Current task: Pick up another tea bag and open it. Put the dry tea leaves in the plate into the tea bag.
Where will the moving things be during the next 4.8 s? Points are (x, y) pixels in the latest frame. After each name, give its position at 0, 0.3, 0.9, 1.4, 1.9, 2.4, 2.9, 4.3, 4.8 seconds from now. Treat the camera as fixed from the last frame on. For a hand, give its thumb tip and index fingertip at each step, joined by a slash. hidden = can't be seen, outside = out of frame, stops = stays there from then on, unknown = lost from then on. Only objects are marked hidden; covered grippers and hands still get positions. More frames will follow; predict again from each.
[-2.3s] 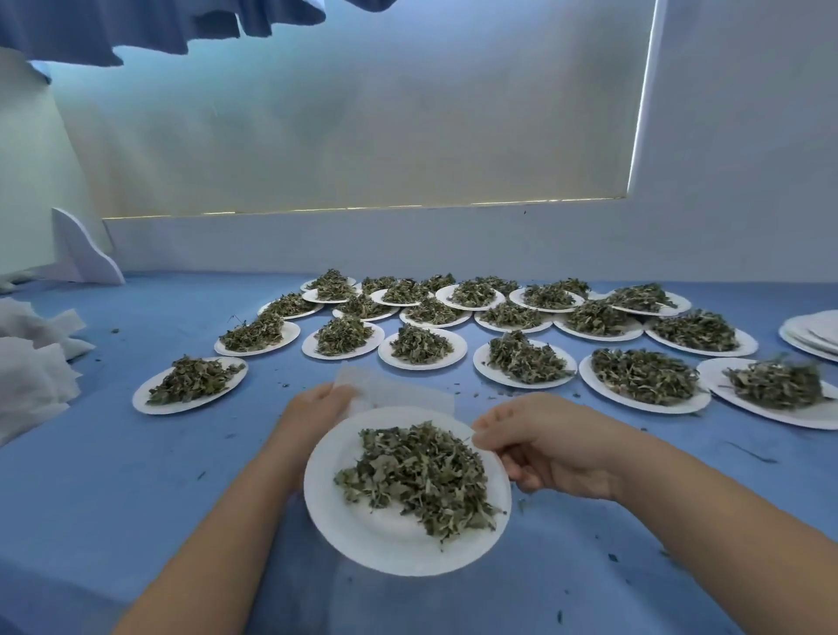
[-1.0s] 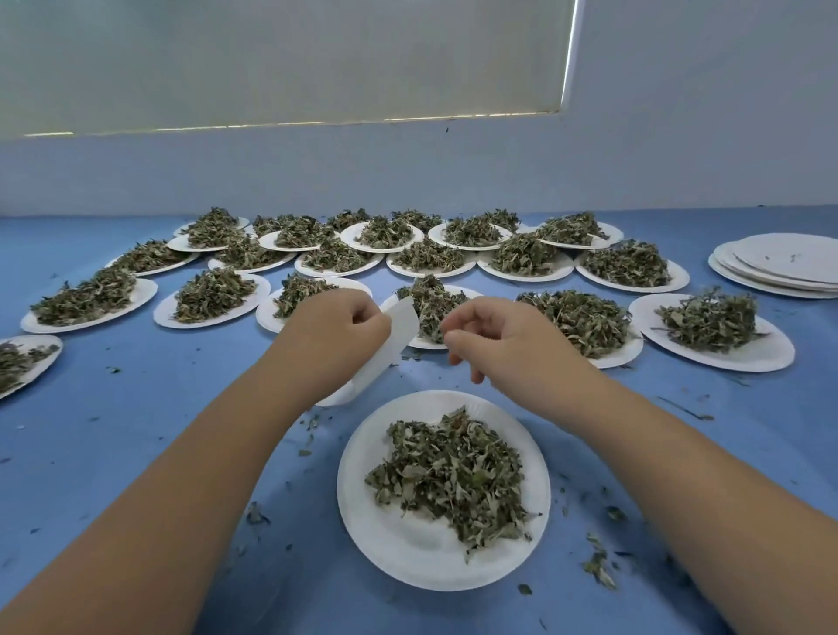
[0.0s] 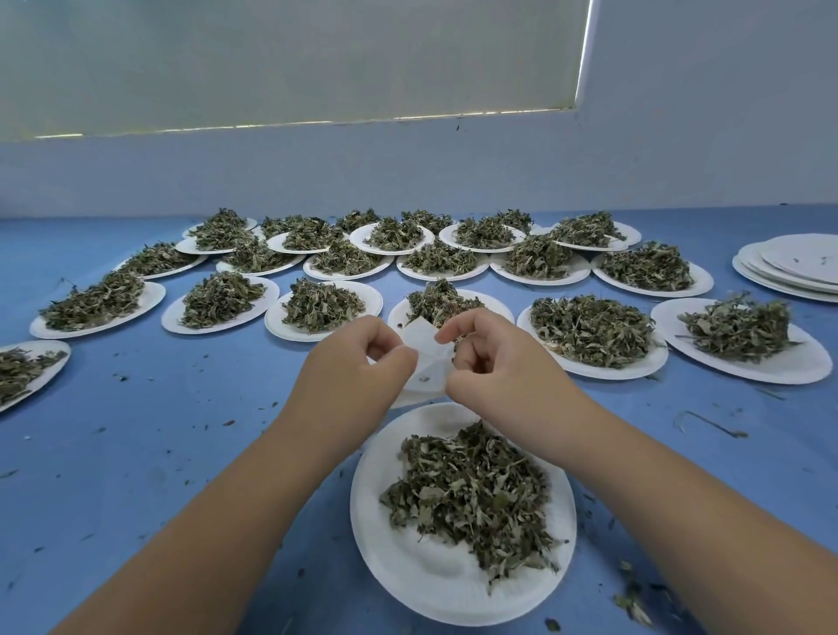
white drawstring tea bag: (424, 360) (427, 366) (412, 371) (415, 365) (390, 356) (405, 382) (407, 378) (431, 394) (433, 393)
pile of dry tea leaves: (471, 495) (471, 495) (471, 495) (471, 495) (429, 486) (428, 489) (460, 495) (484, 496) (486, 498)
left hand: (408, 350)/(402, 361) (412, 360)/(403, 371) (384, 353)/(374, 352) (386, 350)/(404, 346) (352, 337)/(365, 344) (373, 354)/(385, 364) (372, 353)/(384, 361) (421, 391)/(428, 396) (425, 391)/(432, 399)
right hand: (449, 377)/(434, 343) (447, 374)/(431, 344) (433, 377)/(421, 337) (436, 368)/(430, 337) (370, 523)/(372, 453) (399, 498)/(401, 476) (405, 468)/(398, 467) (431, 426)/(446, 397) (437, 421)/(438, 410)

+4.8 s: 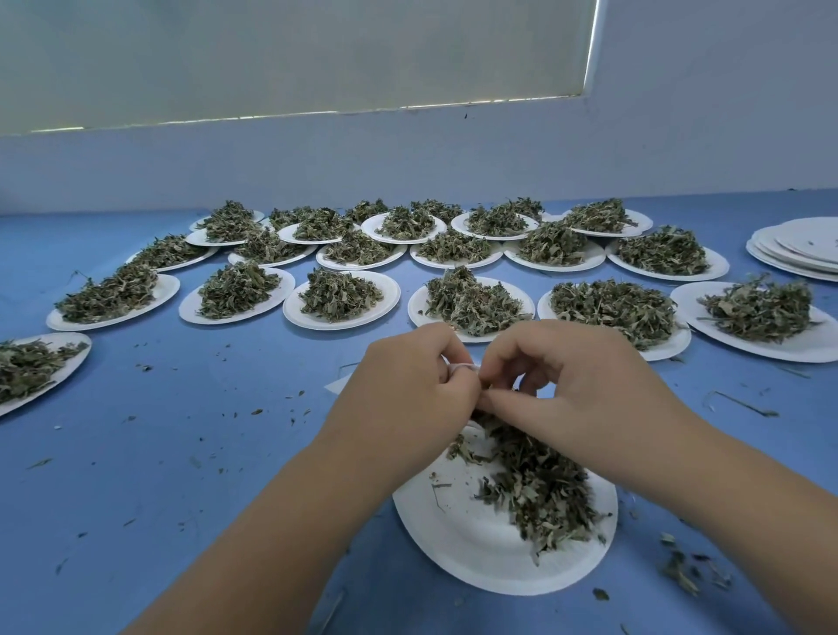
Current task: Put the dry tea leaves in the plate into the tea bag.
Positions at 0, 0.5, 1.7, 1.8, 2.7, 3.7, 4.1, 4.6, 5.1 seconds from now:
white drawstring tea bag: (467, 374) (482, 375) (476, 375) (478, 374) (478, 374) (482, 376) (506, 361) (505, 355) (462, 350)
pile of dry tea leaves: (530, 474) (524, 459) (532, 494) (533, 493) (536, 492) (536, 492) (536, 492) (536, 492) (547, 480)
left hand: (459, 372)/(467, 380) (455, 371)/(463, 383) (471, 372)/(477, 381) (471, 373)/(480, 383) (450, 348)/(461, 361) (468, 349)/(483, 362) (486, 351)/(500, 360) (476, 354)/(500, 360) (422, 323)/(444, 333)
right hand: (476, 401)/(481, 388) (485, 489)/(462, 343) (478, 411)/(485, 395) (478, 405)/(485, 394) (499, 397)/(508, 339) (500, 379)/(480, 372) (470, 422)/(460, 418) (464, 417)/(440, 404) (528, 462)/(515, 420)

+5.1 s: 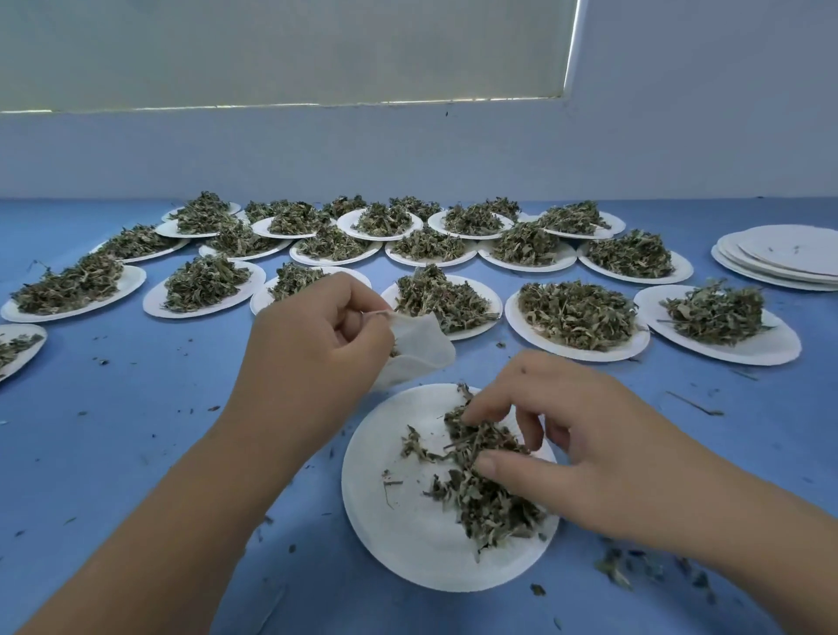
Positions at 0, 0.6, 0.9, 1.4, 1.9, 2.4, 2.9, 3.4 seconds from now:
white drawstring tea bag: (414, 348) (431, 367) (434, 367) (436, 370) (435, 365) (423, 357) (419, 358) (420, 351)
pile of dry tea leaves: (484, 478) (470, 470) (463, 470) (483, 441) (476, 437) (476, 452) stops
left hand: (376, 320)/(396, 331) (396, 338)/(413, 349) (400, 341)/(417, 351) (399, 345)/(416, 356) (412, 346)/(421, 358) (409, 344)/(418, 356) (399, 331)/(414, 340) (393, 323)/(404, 336)
right hand: (469, 461)/(459, 419) (454, 516)/(440, 470) (454, 501)/(445, 484) (480, 436)/(464, 416) (435, 373)/(453, 381) (422, 388)/(419, 379) (440, 360)/(415, 350) (448, 361)/(439, 346)

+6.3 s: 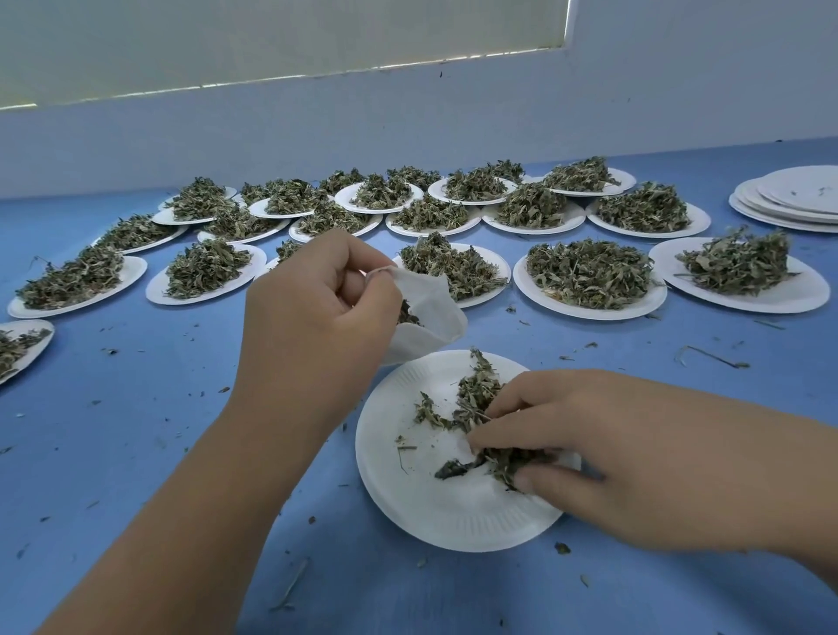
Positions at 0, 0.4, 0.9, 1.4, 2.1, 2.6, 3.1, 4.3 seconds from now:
white drawstring tea bag: (422, 317) (423, 317) (424, 317) (447, 345) (453, 349) (440, 333) (445, 328) (439, 321)
pile of dry tea leaves: (491, 426) (481, 422) (509, 420) (527, 395) (505, 374) (486, 346) (468, 341) (469, 413)
left hand: (379, 277)/(400, 286) (381, 278)/(400, 285) (384, 284)/(401, 289) (415, 308)/(427, 321) (450, 335)/(453, 343) (442, 332)/(449, 344) (437, 324)/(452, 336) (411, 292)/(428, 300)
right hand: (498, 478)/(437, 439) (488, 456)/(442, 453) (505, 439)/(469, 443) (516, 404)/(496, 393) (474, 377)/(471, 358) (451, 353)/(450, 346) (440, 358)/(439, 336) (449, 363)/(418, 334)

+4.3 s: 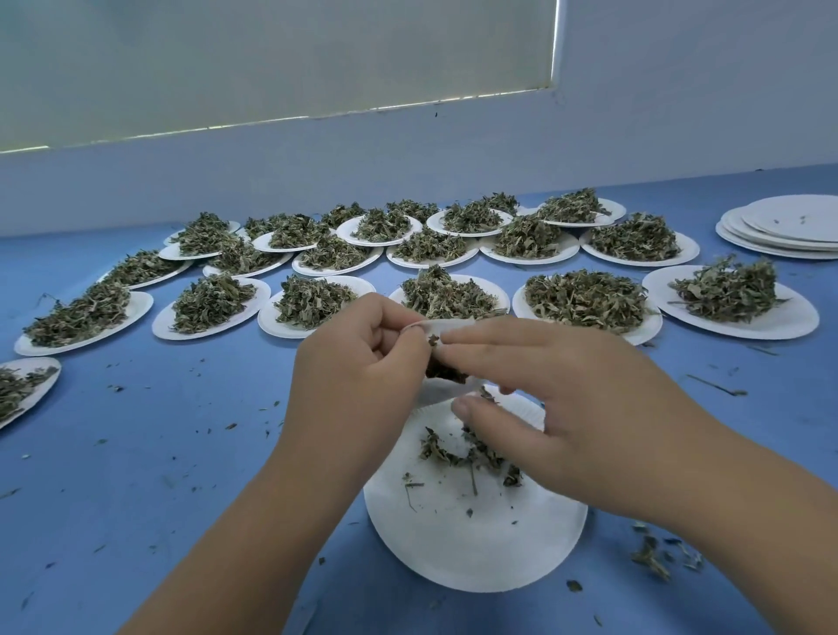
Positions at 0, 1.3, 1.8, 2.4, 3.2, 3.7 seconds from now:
white drawstring tea bag: (445, 357) (431, 355) (443, 362) (446, 362) (471, 380) (474, 382)
pile of dry tea leaves: (478, 449) (494, 453) (495, 464) (505, 456) (482, 377) (477, 394)
left hand: (417, 329)/(434, 338) (394, 315)/(414, 322) (407, 325)/(428, 331) (409, 331)/(430, 337) (448, 356)/(466, 365) (451, 357)/(473, 368)
right hand: (457, 401)/(426, 371) (487, 495)/(447, 415) (496, 468)/(434, 452) (490, 457)/(453, 471) (472, 393)/(472, 362) (479, 375)/(463, 363)

